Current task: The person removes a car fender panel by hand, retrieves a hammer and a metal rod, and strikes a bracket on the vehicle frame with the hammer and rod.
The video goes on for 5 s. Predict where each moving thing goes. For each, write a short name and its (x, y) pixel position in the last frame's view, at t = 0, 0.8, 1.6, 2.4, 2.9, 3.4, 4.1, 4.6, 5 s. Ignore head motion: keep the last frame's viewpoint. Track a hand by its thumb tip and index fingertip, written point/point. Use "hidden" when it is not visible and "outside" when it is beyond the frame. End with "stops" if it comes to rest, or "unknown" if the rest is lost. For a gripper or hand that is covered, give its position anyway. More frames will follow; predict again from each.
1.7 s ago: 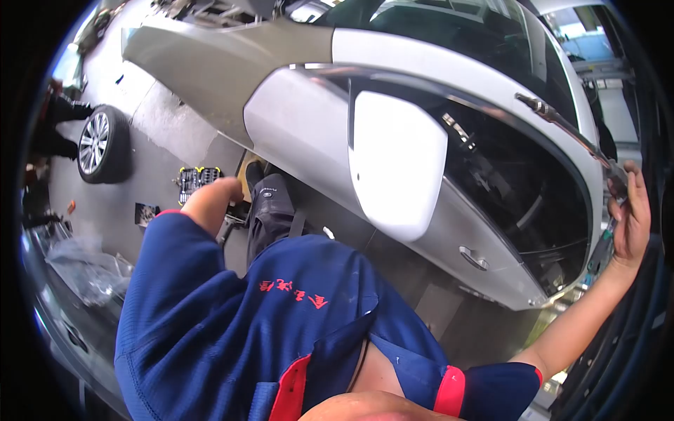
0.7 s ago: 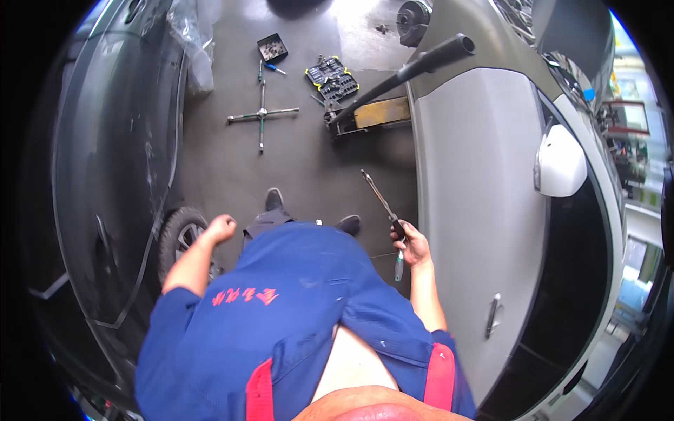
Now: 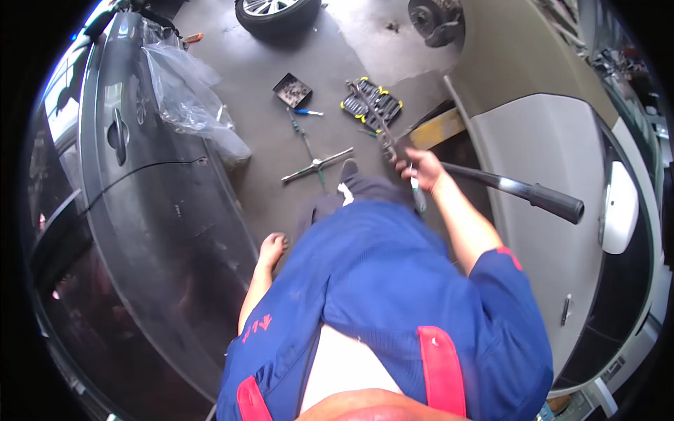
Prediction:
ratchet wrench with long extension: (388, 137) (410, 90) (384, 45) (309, 20) (328, 74) (325, 73) (342, 53) hidden hidden
left hand: (282, 234)/(286, 232) outside outside outside outside outside outside outside (555, 7)/(569, 14)
right hand: (407, 147)/(398, 150) (414, 86)/(409, 85) (375, 34)/(375, 36) (320, 25)/(319, 25) (328, 63)/(330, 68) (327, 61)/(327, 63) (312, 46)/(312, 45) (449, 50)/(447, 50) (581, 78)/(582, 81)

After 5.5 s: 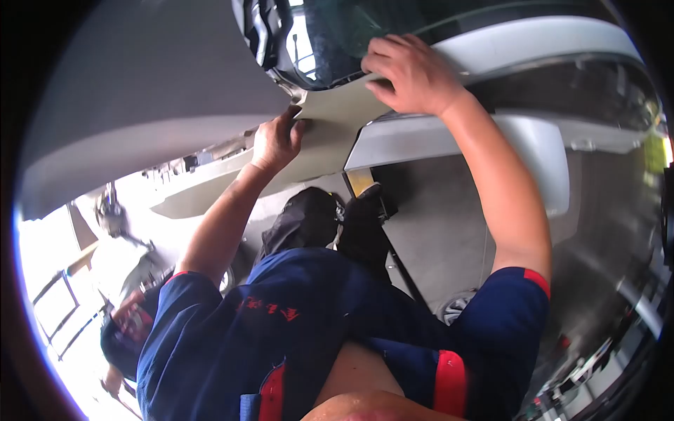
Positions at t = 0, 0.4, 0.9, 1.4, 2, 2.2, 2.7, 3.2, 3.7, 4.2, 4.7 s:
beige car fender panel: (316, 137) (316, 137) (327, 152) (332, 151) (350, 147) (351, 152) (351, 156) (352, 157) (354, 159) (356, 163) (355, 165)
left hand: (299, 124)/(297, 107) (299, 126)/(297, 109) (295, 130)/(288, 110) (291, 136)/(283, 105) (304, 99)/(296, 85) (306, 101)/(298, 83) stops
right hand: (375, 80)/(376, 70) (372, 86)/(376, 76) (367, 93)/(363, 71) (359, 86)/(360, 70) (362, 77)/(363, 69) (360, 75)/(361, 67) stops

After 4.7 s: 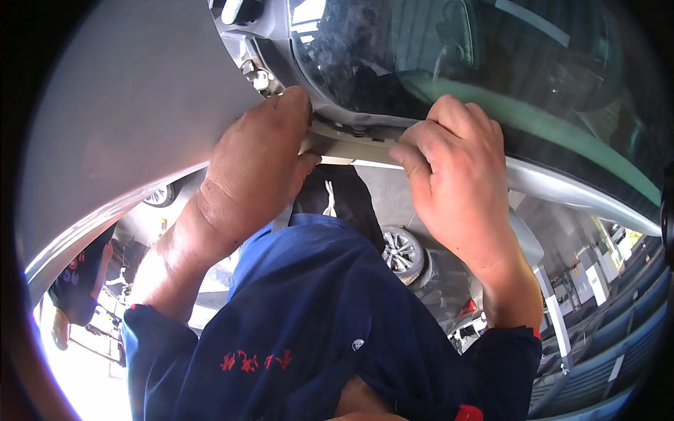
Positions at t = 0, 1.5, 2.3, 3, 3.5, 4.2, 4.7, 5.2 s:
beige car fender panel: (332, 147) (328, 152) (325, 156) (321, 161) (266, 179) (242, 180) (201, 210) (223, 206)
left hand: (303, 148)/(299, 115) (305, 161)/(296, 128) (299, 155)/(292, 131) (298, 166)/(284, 141) (246, 203)/(241, 178) (146, 154)/(142, 143) (137, 184)/(137, 188) (159, 187)/(152, 173)
right hand: (407, 153)/(419, 149) (401, 153)/(413, 150) (397, 152)/(412, 154) (393, 165)/(411, 162) (386, 163)/(401, 161) (361, 140)/(397, 159) (372, 164)/(405, 188) (381, 168)/(408, 183)

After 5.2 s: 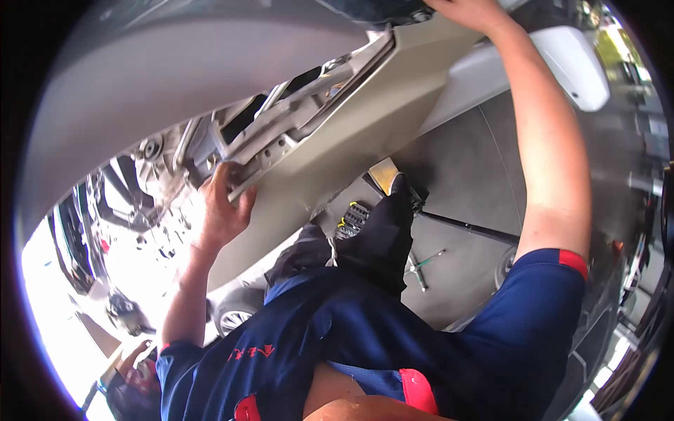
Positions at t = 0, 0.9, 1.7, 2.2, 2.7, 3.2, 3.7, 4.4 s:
beige car fender panel: (342, 142) (362, 120) (362, 134) (363, 172) (366, 206) (328, 252) (258, 300) (213, 338)
left hand: (251, 189)/(239, 170) (272, 196)/(248, 177) (278, 187)/(258, 188) (290, 217)/(265, 221) (292, 259)/(270, 254) (262, 298)/(245, 298) (199, 331)/(206, 336) (190, 358)/(189, 353)
right hand: outside/(446, 0) (460, 63)/(451, 68) (465, 75)/(446, 73) (464, 152)/(432, 132) (479, 187)/(433, 163) (439, 234)/(385, 210) (318, 297)/(304, 273) (205, 362)/(200, 333)

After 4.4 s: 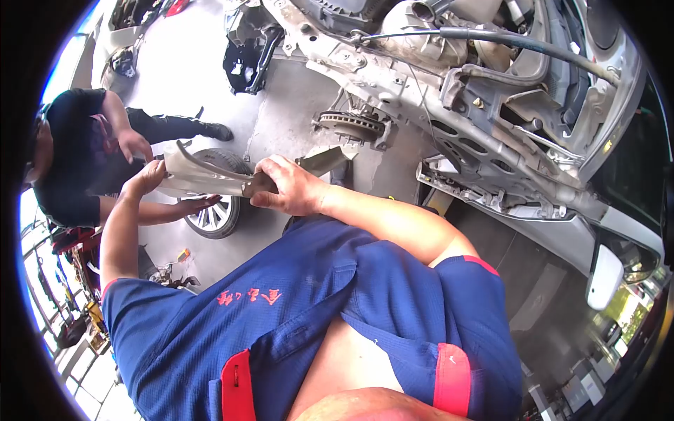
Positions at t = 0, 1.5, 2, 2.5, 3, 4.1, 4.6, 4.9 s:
beige car fender panel: (234, 181) hidden hidden hidden hidden hidden hidden (573, 331)
left hand: (163, 169)/(167, 165) (493, 205)/(488, 199) (551, 218)/(556, 213) (548, 216)/(553, 214) (541, 221)/(549, 206) (548, 225)/(554, 208) (557, 219)/(557, 214) (562, 207)/(558, 215)
right hand: (255, 207)/(260, 168) (561, 233)/(559, 234) (562, 224)/(562, 234) (564, 220)/(564, 230) (565, 218)/(564, 228) (564, 214)/(564, 227) (564, 219)/(564, 227) (564, 221)/(565, 230)

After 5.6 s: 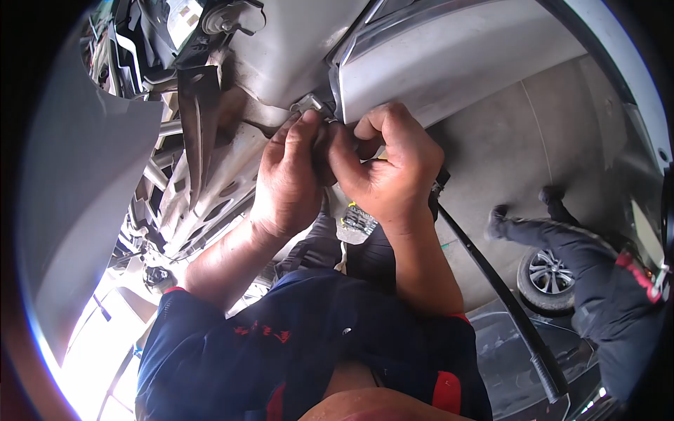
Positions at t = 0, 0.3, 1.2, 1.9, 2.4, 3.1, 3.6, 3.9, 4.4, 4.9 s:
left hand: (303, 112)/(330, 123) (300, 106)/(311, 132) (265, 230)/(288, 226) (291, 196)/(280, 144) (295, 179)/(285, 127) (314, 149)/(308, 136) (312, 145)/(302, 140) (319, 135)/(311, 119) (280, 170)/(275, 153) (267, 175)/(262, 160)
right hand: (345, 124)/(365, 134) (354, 138)/(369, 121) (314, 151)/(318, 113) (295, 151)/(314, 132) (316, 166)/(322, 144) (377, 221)/(383, 201) (387, 231)/(388, 227) (390, 230)/(390, 227) (354, 216)/(357, 199) (273, 193)/(310, 111)

